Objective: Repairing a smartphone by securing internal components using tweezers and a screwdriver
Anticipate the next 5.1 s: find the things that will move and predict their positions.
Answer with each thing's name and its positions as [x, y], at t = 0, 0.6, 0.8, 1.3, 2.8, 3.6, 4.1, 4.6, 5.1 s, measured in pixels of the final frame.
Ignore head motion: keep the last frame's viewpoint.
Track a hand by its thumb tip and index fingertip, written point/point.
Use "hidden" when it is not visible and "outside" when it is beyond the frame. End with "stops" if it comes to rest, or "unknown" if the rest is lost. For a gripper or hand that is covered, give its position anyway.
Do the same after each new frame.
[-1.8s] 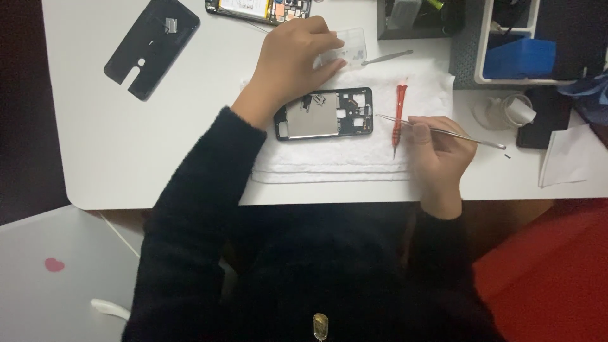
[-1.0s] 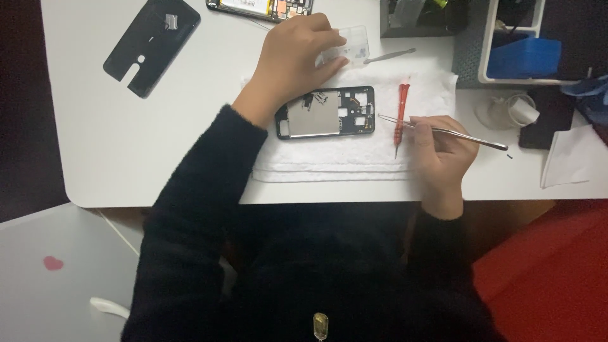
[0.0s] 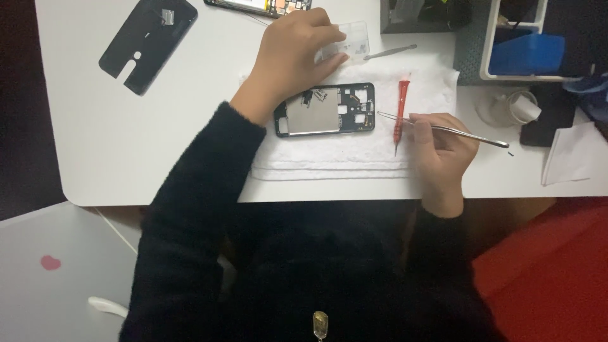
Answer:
metal tweezers: [443, 129] [448, 122] [442, 106] [446, 88] [442, 88] [441, 87] [440, 89] [432, 113] [431, 113]
right hand: [418, 116]/[409, 116] [430, 113]/[415, 121] [434, 94]/[413, 110] [422, 81]/[408, 100] [421, 80]/[405, 99] [422, 81]/[405, 99] [426, 82]/[408, 101] [425, 117]/[428, 150] [416, 106]/[431, 123]

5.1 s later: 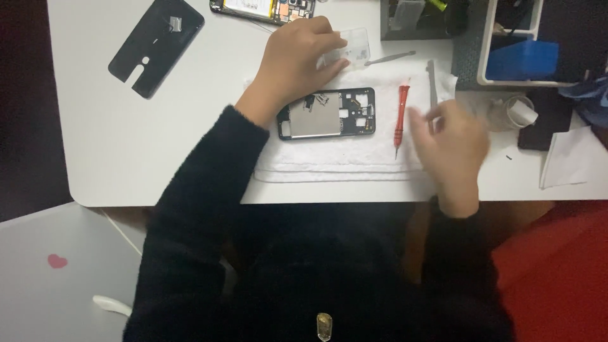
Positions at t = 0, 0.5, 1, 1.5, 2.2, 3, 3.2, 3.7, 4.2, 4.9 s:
red screwdriver: [400, 120] [412, 83] [413, 82] [411, 83] [397, 91] [391, 92] [386, 90] [385, 92] stops
left hand: [343, 59]/[339, 49] [345, 60]/[340, 49] [344, 61]/[341, 49] [344, 61]/[339, 50] [401, 103]/[400, 72] [387, 96]/[384, 103] [384, 91]/[388, 97] [373, 96]/[376, 104] [389, 99]/[385, 100] [384, 109]/[386, 101]
right hand: [415, 110]/[429, 127] [398, 85]/[392, 87] [400, 81]/[400, 86] [397, 81]/[395, 87] [384, 93]/[387, 98] [374, 94]/[412, 99] [387, 87]/[390, 81] [385, 93]/[396, 89] [392, 94]/[392, 84] [377, 91]/[406, 97]

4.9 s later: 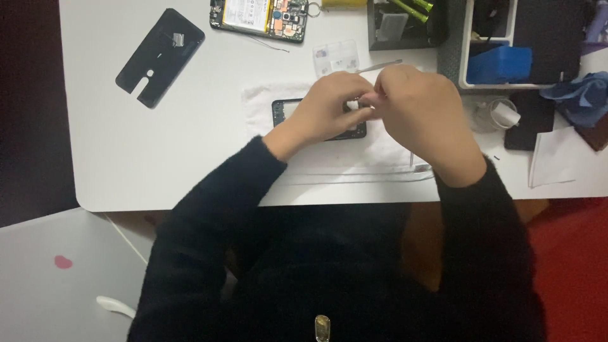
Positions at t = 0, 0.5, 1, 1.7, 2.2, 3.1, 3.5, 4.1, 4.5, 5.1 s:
metal tweezers: [412, 120] [412, 120] [412, 120] [411, 111] [412, 82] [382, 85] [386, 87] [427, 113] [419, 117] [419, 118]
red screwdriver: [376, 97] [376, 98] [376, 99] [392, 124] stops
left hand: [374, 111]/[375, 103] [363, 105]/[380, 113] [375, 103]/[377, 100] [341, 65]/[340, 56] [340, 55]/[339, 50] [340, 54]/[338, 54] [340, 56]/[338, 55] [341, 61]/[339, 58] stops
right hand: [366, 94]/[394, 99] [386, 104]/[387, 100] [379, 87]/[389, 98] [401, 116]/[417, 120] [397, 84]/[394, 75] [373, 84]/[367, 79] [378, 86]/[371, 80] [427, 103]/[415, 110] [412, 109]/[402, 115] [408, 108]/[399, 115]

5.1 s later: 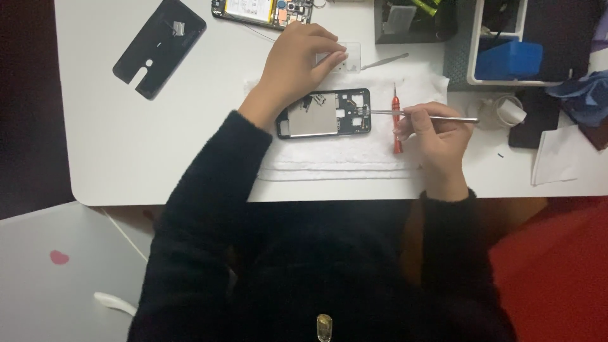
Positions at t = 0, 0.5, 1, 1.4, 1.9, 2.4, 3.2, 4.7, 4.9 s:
metal tweezers: [424, 116] [432, 115] [430, 113] [433, 113] [429, 132] [399, 146] [357, 155] stops
right hand: [414, 106]/[404, 112] [432, 103]/[420, 113] [430, 101]/[419, 111] [432, 101]/[423, 111] [425, 124]/[415, 127] [387, 138]/[384, 135] [358, 150]/[354, 152] stops

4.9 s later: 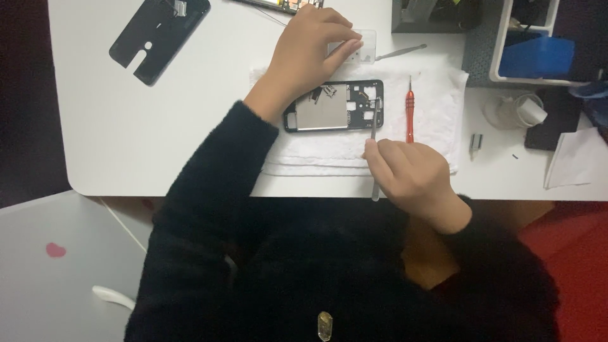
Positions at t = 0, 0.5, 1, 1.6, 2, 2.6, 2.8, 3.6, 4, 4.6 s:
metal tweezers: [373, 149] [373, 150] [372, 150] [374, 150] [378, 148] [376, 148] [375, 149] [385, 148] [447, 126] [450, 124]
right hand: [374, 144]/[371, 145] [378, 146]/[372, 146] [377, 141]/[371, 145] [377, 143]/[373, 146] [378, 141]/[377, 144] [385, 140]/[375, 143] [390, 141]/[376, 145] [387, 145]/[379, 140] [446, 122]/[435, 129] [455, 122]/[439, 116]

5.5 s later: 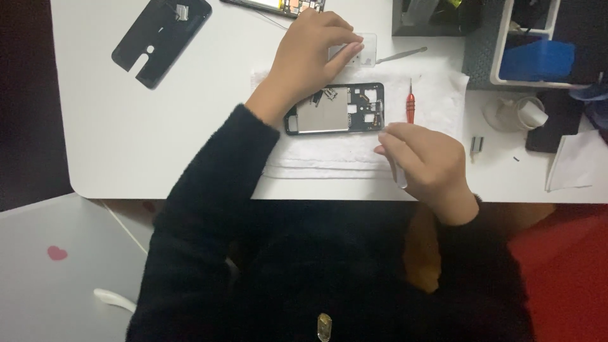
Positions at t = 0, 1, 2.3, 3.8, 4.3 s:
metal tweezers: [393, 152] [430, 133] [449, 123] [461, 111] [458, 112]
left hand: [361, 45]/[360, 46] [362, 44]/[360, 45] [360, 44]/[361, 44] [336, 131]/[343, 94] [334, 132]/[343, 88]
right hand: [378, 136]/[386, 135] [424, 127]/[417, 121] [447, 117]/[434, 115] [463, 99]/[450, 106] [459, 103]/[446, 106]

